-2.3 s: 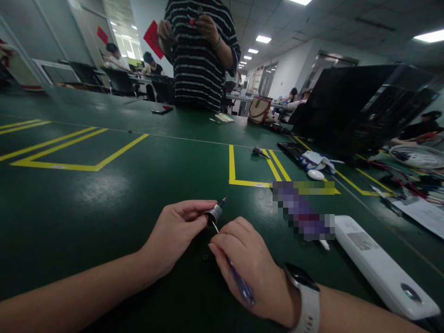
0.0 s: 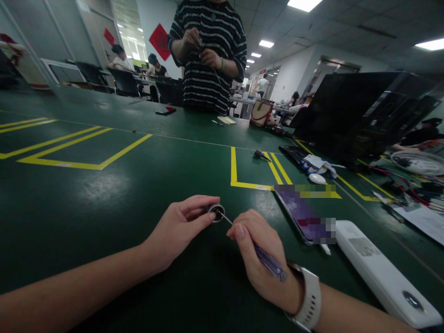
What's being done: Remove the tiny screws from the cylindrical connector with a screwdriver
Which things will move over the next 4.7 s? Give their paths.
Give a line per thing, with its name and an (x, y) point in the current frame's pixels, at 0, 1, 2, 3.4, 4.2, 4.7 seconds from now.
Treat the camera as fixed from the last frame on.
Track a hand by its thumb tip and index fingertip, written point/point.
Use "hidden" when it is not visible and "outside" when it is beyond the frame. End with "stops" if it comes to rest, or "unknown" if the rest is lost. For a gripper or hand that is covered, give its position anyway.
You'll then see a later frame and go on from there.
cylindrical metal connector: (216, 213) (213, 217) (214, 217) (213, 218) (204, 211) (198, 216)
purple-handled screwdriver: (257, 250) (247, 265) (239, 272) (240, 270) (248, 234) (235, 236)
left hand: (219, 215)/(222, 200) (217, 215)/(222, 203) (217, 217)/(222, 204) (216, 215)/(221, 203) (209, 220)/(209, 208) (212, 218)/(203, 220)
right hand: (238, 228)/(229, 242) (226, 243)/(218, 252) (219, 248)/(216, 256) (220, 246)/(213, 254) (228, 231)/(233, 234) (226, 244)/(216, 238)

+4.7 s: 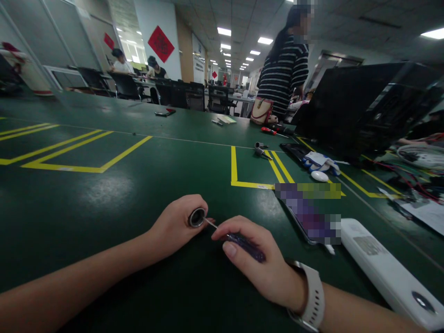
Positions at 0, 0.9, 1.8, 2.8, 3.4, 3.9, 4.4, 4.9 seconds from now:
cylindrical metal connector: (197, 217) (199, 224) (200, 227) (201, 233) (199, 226) (198, 227) (200, 228) (200, 233)
left hand: (212, 219)/(202, 221) (203, 222)/(204, 226) (203, 225)/(204, 230) (203, 229)/(206, 237) (208, 224)/(205, 229) (211, 225)/(204, 230) (208, 226)/(205, 231) (203, 229)/(206, 234)
right hand: (224, 246)/(214, 240) (234, 233)/(222, 241) (232, 238)/(221, 250) (238, 228)/(229, 241) (239, 227)/(229, 238) (231, 238)/(219, 253) (231, 241)/(218, 248) (237, 226)/(230, 241)

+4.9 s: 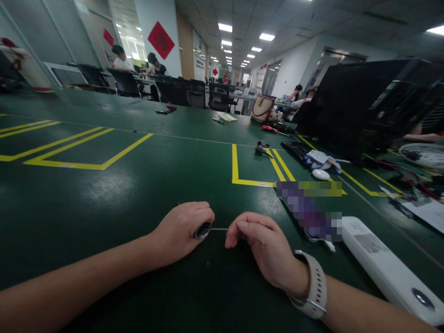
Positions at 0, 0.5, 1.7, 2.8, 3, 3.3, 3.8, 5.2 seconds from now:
purple-handled screwdriver: (237, 230) (242, 240) (242, 233) (239, 241) (244, 240) (246, 238) (241, 255) (243, 229)
right hand: (239, 222)/(232, 237) (235, 236)/(224, 251) (239, 227)/(230, 243) (232, 243)/(217, 246) (236, 239)/(221, 247) (237, 233)/(226, 249) (234, 254)/(222, 264) (238, 224)/(231, 239)

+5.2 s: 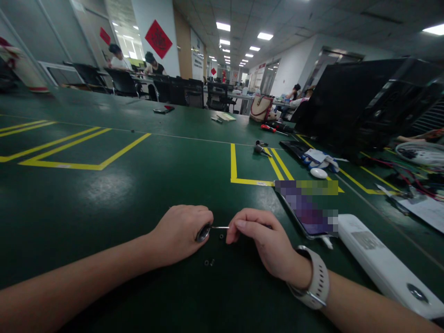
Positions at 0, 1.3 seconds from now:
cylindrical metal connector: (203, 232) (189, 235)
purple-handled screwdriver: (240, 228) (222, 234)
left hand: (204, 230)/(205, 234) (186, 184)/(196, 198)
right hand: (235, 223)/(229, 237) (210, 252)/(203, 235)

